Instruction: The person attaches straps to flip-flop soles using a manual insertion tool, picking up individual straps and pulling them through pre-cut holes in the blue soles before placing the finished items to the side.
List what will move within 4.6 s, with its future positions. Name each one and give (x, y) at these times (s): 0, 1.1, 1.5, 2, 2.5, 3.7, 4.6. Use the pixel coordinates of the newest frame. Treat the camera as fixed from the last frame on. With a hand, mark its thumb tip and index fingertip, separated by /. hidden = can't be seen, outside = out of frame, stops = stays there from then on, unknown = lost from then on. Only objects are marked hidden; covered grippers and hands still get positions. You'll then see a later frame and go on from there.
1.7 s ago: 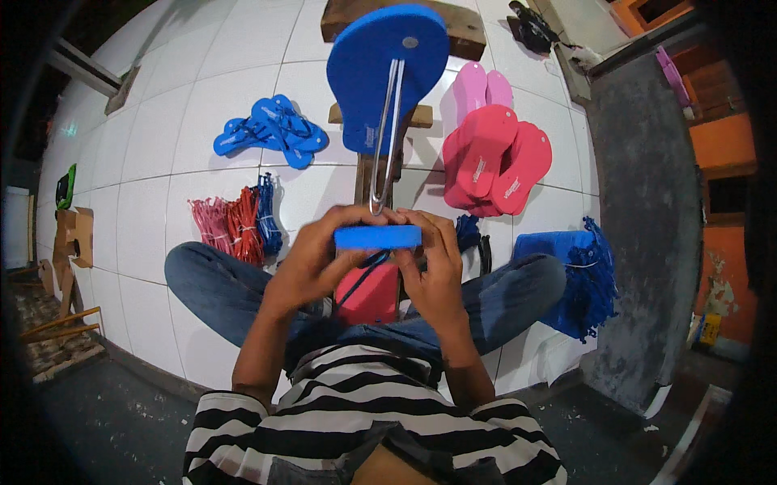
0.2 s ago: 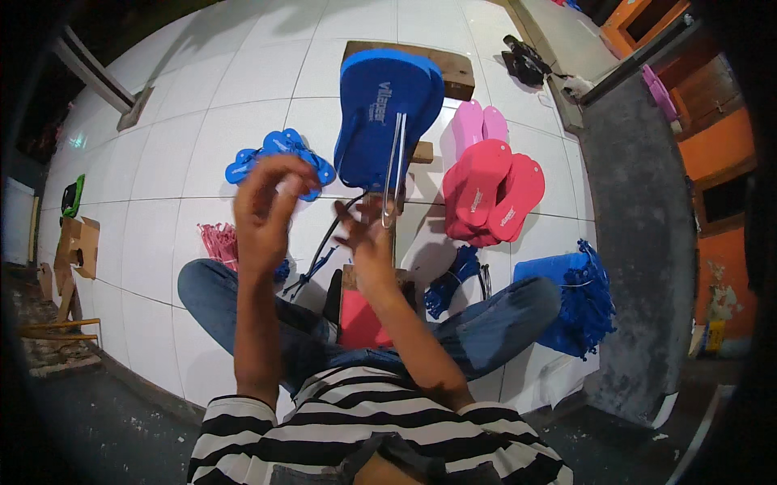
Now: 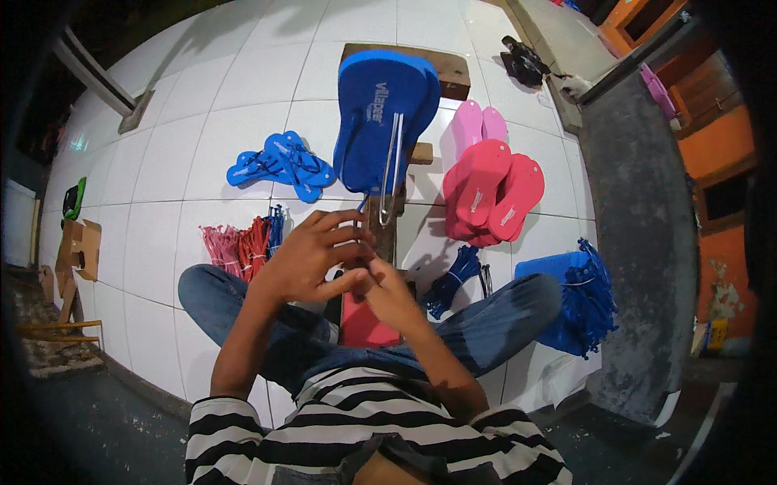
blue flip-flop with strap: (379, 119) (389, 126) (382, 164) (387, 295) (373, 316) (326, 213) (326, 213)
blue flip-flop strap: (317, 270) (317, 270) (317, 270) (317, 270) (317, 270) (317, 263) (379, 257)
left hand: (364, 273)/(369, 253) (395, 116)/(367, 82) (384, 142)/(370, 122) (375, 272)/(358, 250) (370, 340)/(357, 330) (311, 244)/(300, 239) (377, 267)/(374, 254)
right hand: (352, 270)/(342, 268) (408, 187)/(390, 205) (435, 172)/(422, 146) (417, 281)/(407, 258) (387, 319)/(392, 285) (420, 239)/(413, 238) (389, 234)/(378, 225)

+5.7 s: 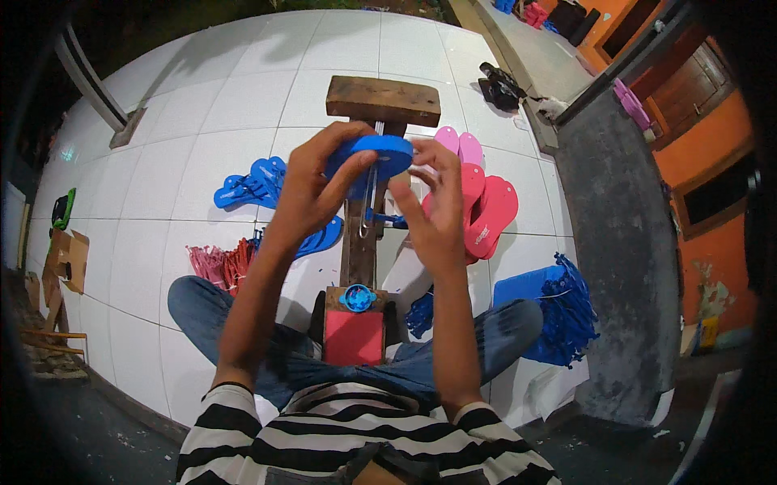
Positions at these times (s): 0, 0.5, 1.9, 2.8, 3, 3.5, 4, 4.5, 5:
blue flip-flop sole: (370, 164) (369, 281) (374, 270) (390, 226) (388, 224) (397, 215) (387, 146) stops
blue flip-flop strap: (391, 219) (372, 342) hidden hidden hidden (372, 269) (352, 221) (362, 258) (361, 249)
left hand: (371, 158)/(366, 133) (376, 288)/(363, 261) (346, 284)/(350, 253) (359, 231)/(344, 197) (358, 232)/(341, 197) (364, 216)/(349, 191) (344, 185)/(338, 186) (358, 264)/(353, 258) (341, 260)/(342, 242)
right hand: (400, 181)/(413, 157) (386, 298)/(390, 270) (365, 280)/(386, 254) (384, 253)/(422, 200) (379, 249)/(418, 189) (381, 239)/(427, 184) (378, 190)/(427, 175) (368, 277)/(370, 260) (391, 281)/(389, 260)

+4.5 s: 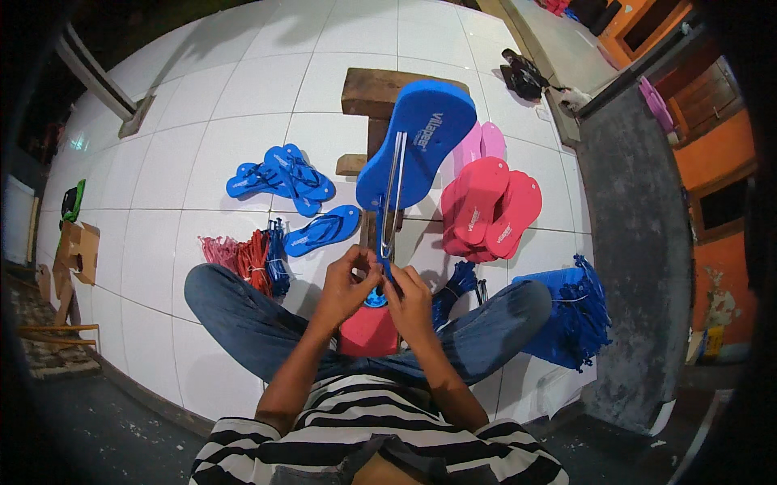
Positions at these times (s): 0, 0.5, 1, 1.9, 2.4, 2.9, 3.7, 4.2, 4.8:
blue flip-flop sole: (413, 148) (413, 148) (413, 148) (423, 159) (420, 197) (397, 293) (376, 301) (374, 277) (371, 273)
blue flip-flop strap: (382, 261) (383, 258) (390, 277) (387, 257) (386, 294) (341, 356) (368, 319) (371, 309) hidden
left hand: (378, 266)/(372, 260) (361, 267)/(363, 249) (394, 285)/(392, 274) (408, 165)/(396, 138) (404, 181)/(416, 171) (405, 301)/(394, 267) (372, 257)/(370, 254) (360, 242)/(355, 229) (377, 329)/(347, 298)
right hand: (388, 279)/(390, 262) (412, 289)/(412, 268) (402, 285)/(391, 260) (402, 233)/(402, 222) (399, 213)/(410, 155) (389, 293)/(389, 246) (378, 294)/(399, 279) (367, 312)/(376, 305) (399, 290)/(417, 265)

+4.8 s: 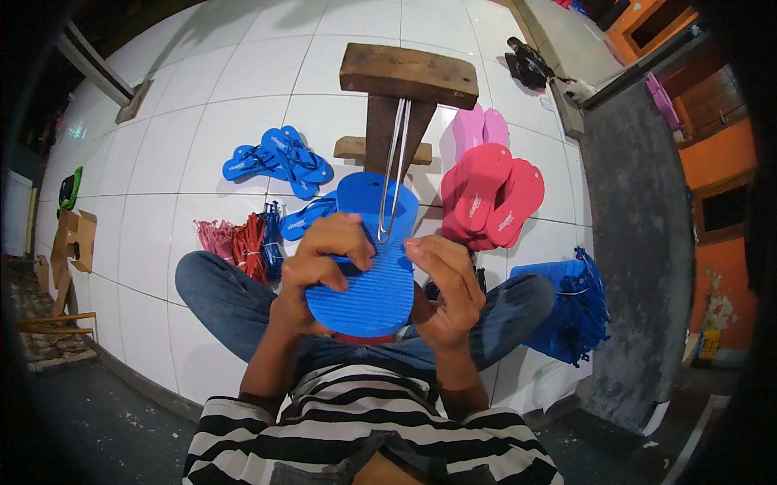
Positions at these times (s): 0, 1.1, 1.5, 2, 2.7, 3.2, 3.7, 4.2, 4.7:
blue flip-flop sole: (365, 258) (355, 229) (354, 244) (372, 151) (383, 120) (383, 120) (384, 129) (374, 172) (376, 396)
blue flip-flop strap: hidden hidden hidden (350, 291) (383, 245) (379, 209) (381, 198) (368, 225) hidden
left hand: (370, 319)/(339, 285) (377, 250)/(328, 192) (370, 263)/(321, 226) (397, 158)/(341, 101) (370, 268)/(378, 254) (356, 211)/(341, 176) (391, 135)/(378, 103) (382, 179)/(365, 149) (391, 315)/(367, 285)
right hand: (395, 276)/(414, 251) (388, 258)/(408, 233) (387, 250)/(406, 237) (409, 187)/(425, 180) (395, 272)/(393, 271) (415, 227)/(400, 224) (397, 206)/(384, 221) (411, 177)/(392, 148) (403, 286)/(403, 253)

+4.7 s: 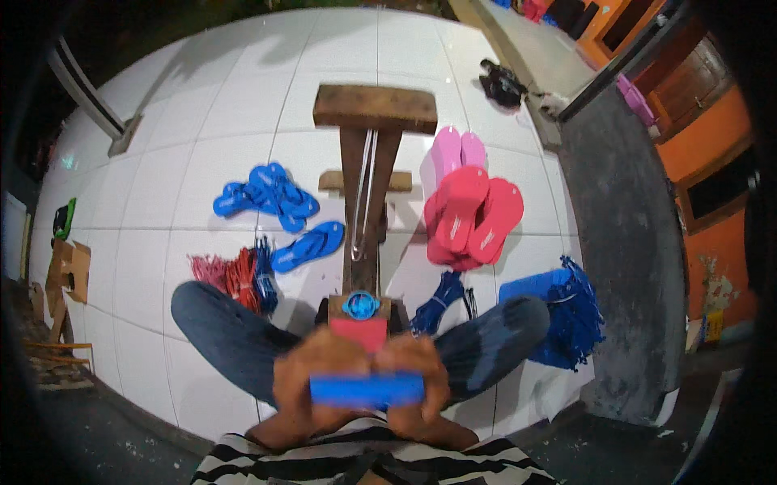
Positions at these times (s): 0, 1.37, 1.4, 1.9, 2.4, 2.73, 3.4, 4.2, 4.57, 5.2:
blue flip-flop with strap: (308, 246) (308, 246) (308, 246) (308, 246) (308, 246) (308, 246) (288, 229) (341, 256) (352, 259) (322, 235)
blue flip-flop sole: (367, 389) (343, 289) (344, 287) (322, 314) (337, 279) (294, 273) (315, 270) (309, 215) (312, 221) (330, 236)
blue flip-flop strap: hidden hidden hidden hidden hidden hidden (318, 255) (315, 208) (321, 205) (330, 213)
left hand: (374, 299)/(349, 271) (333, 314)/(337, 287) (333, 308)/(335, 284) (303, 316)/(301, 307) (304, 276)/(303, 270) (270, 274)/(269, 273) (284, 308)/(295, 293) (310, 260)/(301, 239) (289, 256)/(301, 241) (290, 268)/(313, 260)
right hand: (385, 276)/(384, 246) (364, 295)/(359, 276) (364, 294)/(359, 275) (342, 316)/(332, 293) (350, 281)/(349, 257) (324, 249)/(322, 233) (323, 236)/(329, 220) (385, 322)/(425, 277) (388, 334)/(422, 281) (320, 308)/(364, 249)

